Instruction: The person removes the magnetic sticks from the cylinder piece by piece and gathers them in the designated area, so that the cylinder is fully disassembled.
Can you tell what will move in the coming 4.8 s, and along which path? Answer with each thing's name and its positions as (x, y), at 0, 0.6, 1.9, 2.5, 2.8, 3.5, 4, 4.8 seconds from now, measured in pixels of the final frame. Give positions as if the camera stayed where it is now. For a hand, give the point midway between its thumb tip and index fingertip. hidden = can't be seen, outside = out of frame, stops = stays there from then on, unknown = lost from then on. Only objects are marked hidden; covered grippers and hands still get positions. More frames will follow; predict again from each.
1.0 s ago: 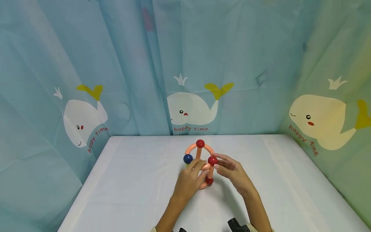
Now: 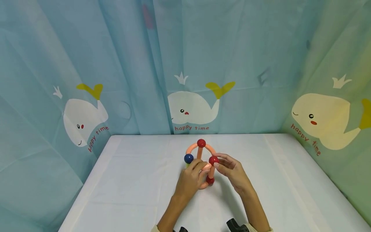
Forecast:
curved peach magnetic stick: (203, 168) (206, 169) (196, 169) (195, 169) (194, 169) (206, 170) (207, 170) (208, 168)
blue magnetic ball: (188, 159) (188, 159) (192, 158) (191, 158) (191, 159) (198, 163) stops
lime green magnetic stick: (187, 167) (187, 167) (190, 171) (189, 171) (188, 171) (198, 176) stops
left hand: (216, 168) (217, 170) (200, 159) (198, 158) (198, 158) (206, 165) stops
right hand: (221, 160) (222, 160) (221, 167) (215, 180) (215, 179) (218, 169) (224, 174) (211, 168)

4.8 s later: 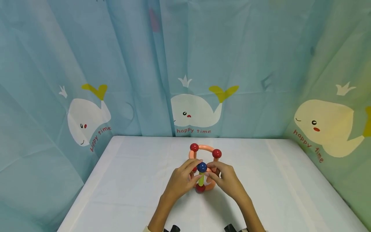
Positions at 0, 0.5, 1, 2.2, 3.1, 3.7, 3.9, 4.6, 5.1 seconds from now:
curved peach magnetic stick: (210, 171) (212, 172) (213, 172) (214, 173) (231, 179) (230, 178) (230, 178) (231, 175) hidden
right hand: (212, 171) (214, 173) (215, 173) (217, 173) (234, 172) (236, 173) (238, 176) (239, 173) (229, 168)

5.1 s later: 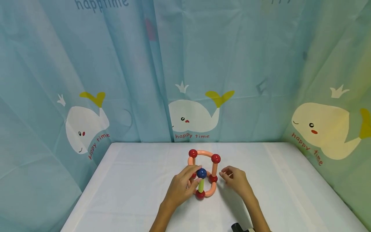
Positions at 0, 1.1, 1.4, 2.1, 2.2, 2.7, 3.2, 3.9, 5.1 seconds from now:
curved peach magnetic stick: (191, 162) (191, 171) (191, 172) (192, 173) (192, 173) (192, 173) (192, 173) (192, 174) hidden
left hand: (209, 173) (204, 172) (205, 174) (202, 173) (202, 174) (202, 174) (203, 174) (202, 174) (205, 183)
right hand: (228, 173) (218, 177) (218, 175) (218, 174) (213, 175) stops

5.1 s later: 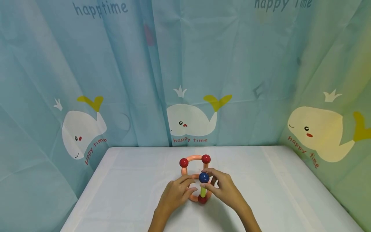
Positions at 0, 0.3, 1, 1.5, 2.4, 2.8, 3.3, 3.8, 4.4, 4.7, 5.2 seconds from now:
blue magnetic ball: (204, 177) (204, 178) (203, 178) (203, 179) (204, 175) (212, 171) (221, 162) (217, 153) (214, 149) stops
left hand: (204, 186) (208, 188) (214, 187) (212, 188) stops
right hand: (209, 179) (208, 179) (208, 179) (208, 181) (209, 176) (217, 172) (226, 162) (224, 153) (221, 149) stops

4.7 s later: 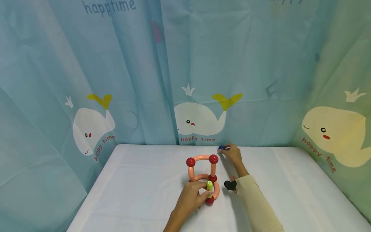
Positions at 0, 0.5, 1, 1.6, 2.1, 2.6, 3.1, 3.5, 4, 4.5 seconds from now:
lime green magnetic stick: (210, 189) (209, 190) (210, 189) (210, 190) (209, 190) (212, 190) (220, 191) stops
left hand: (219, 191) (219, 192) (219, 191) (219, 193) (220, 199) (217, 201) stops
right hand: (230, 150) (230, 151) (235, 150) (232, 157) (212, 184) (217, 191) (223, 193) stops

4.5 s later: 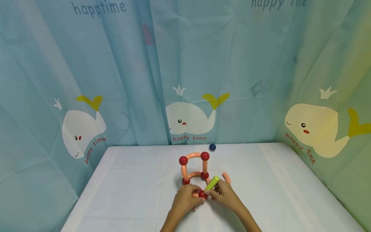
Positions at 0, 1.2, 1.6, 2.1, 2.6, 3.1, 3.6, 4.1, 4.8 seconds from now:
lime green magnetic stick: (212, 184) (218, 175) (237, 171) (267, 177) (274, 183) stops
right hand: (214, 189) (221, 178) (242, 172) (275, 178) (282, 186) (282, 185) (282, 184) (282, 183) (282, 177)

